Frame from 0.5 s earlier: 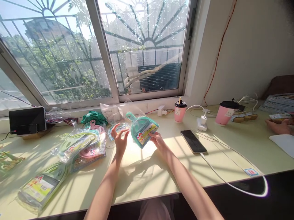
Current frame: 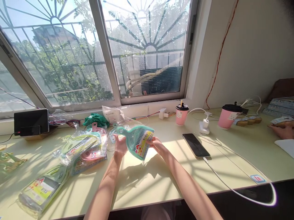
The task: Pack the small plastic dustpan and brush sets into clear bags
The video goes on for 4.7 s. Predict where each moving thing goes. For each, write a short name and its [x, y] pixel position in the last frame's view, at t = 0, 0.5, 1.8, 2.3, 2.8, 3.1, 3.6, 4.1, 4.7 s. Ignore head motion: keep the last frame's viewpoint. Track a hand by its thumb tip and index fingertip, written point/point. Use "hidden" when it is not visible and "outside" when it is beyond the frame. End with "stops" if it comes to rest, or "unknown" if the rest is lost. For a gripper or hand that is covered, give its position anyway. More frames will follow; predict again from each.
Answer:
teal plastic dustpan: [136, 141] [143, 131] [144, 130] [142, 130] [148, 129] [151, 128] [152, 127] [143, 130] [145, 128]
small teal hand brush: [136, 139] [143, 129] [144, 129] [141, 129] [147, 127] [151, 126] [151, 125] [142, 129] [144, 128]
colorful paper label card: [144, 144] [146, 137] [147, 137] [144, 136] [149, 134] [152, 133] [153, 133] [146, 136] [148, 135]
clear plastic bag: [131, 136] [142, 124] [144, 126] [142, 128] [148, 125] [151, 124] [152, 124] [143, 127] [145, 126]
left hand: [113, 130]/[132, 130] [132, 131]/[139, 129] [141, 137]/[137, 129] unknown
right hand: [141, 142]/[145, 138] [144, 134]/[148, 135] [154, 129]/[156, 133] [150, 129]/[151, 129] unknown

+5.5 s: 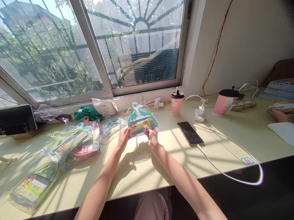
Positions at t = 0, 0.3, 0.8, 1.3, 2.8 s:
teal plastic dustpan: [141, 120] [146, 118] [140, 120] [134, 123] [137, 123]
small teal hand brush: [140, 119] [145, 116] [140, 118] [133, 121] [137, 121]
clear plastic bag: [141, 117] [146, 115] [140, 118] [134, 121] [137, 121]
left hand: [132, 126]/[134, 124] [143, 135]/[145, 134] unknown

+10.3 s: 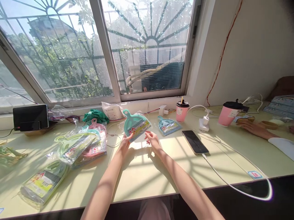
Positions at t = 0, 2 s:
teal plastic dustpan: [136, 125] [138, 132]
small teal hand brush: [136, 124] [138, 131]
colorful paper label card: [140, 130] [143, 136]
clear plastic bag: [136, 124] [138, 130]
left hand: [135, 133]/[133, 129] [131, 127]/[137, 130]

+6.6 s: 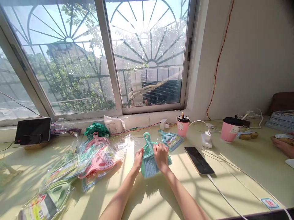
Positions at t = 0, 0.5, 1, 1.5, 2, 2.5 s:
teal plastic dustpan: hidden [137, 154] [139, 155] [140, 156] [135, 147] [149, 152]
small teal hand brush: [149, 159] [164, 157] [162, 163] [163, 162] [164, 162] [149, 153]
right hand: [153, 146]/[150, 150] [165, 143]/[164, 150] [167, 151]/[165, 153] [166, 151]/[166, 154] [165, 153]/[165, 152] [150, 142]/[153, 147]

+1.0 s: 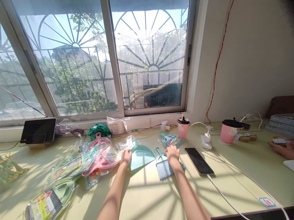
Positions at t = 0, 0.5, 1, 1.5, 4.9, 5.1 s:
teal plastic dustpan: [141, 156] [141, 157] [137, 147] [150, 153] [146, 145] [146, 146]
small teal hand brush: [163, 164] [164, 163] [164, 163] [150, 154] [146, 144] [146, 146]
left hand: [132, 153]/[133, 153] [132, 154]/[132, 154] [131, 145]/[131, 143] [145, 147]/[145, 146] [149, 148]/[144, 142] [151, 151]/[143, 142]
right hand: [167, 153]/[166, 154] [167, 152]/[167, 155] [166, 154]/[166, 153] [151, 143]/[154, 148] [153, 147]/[155, 148] [152, 150]/[153, 146]

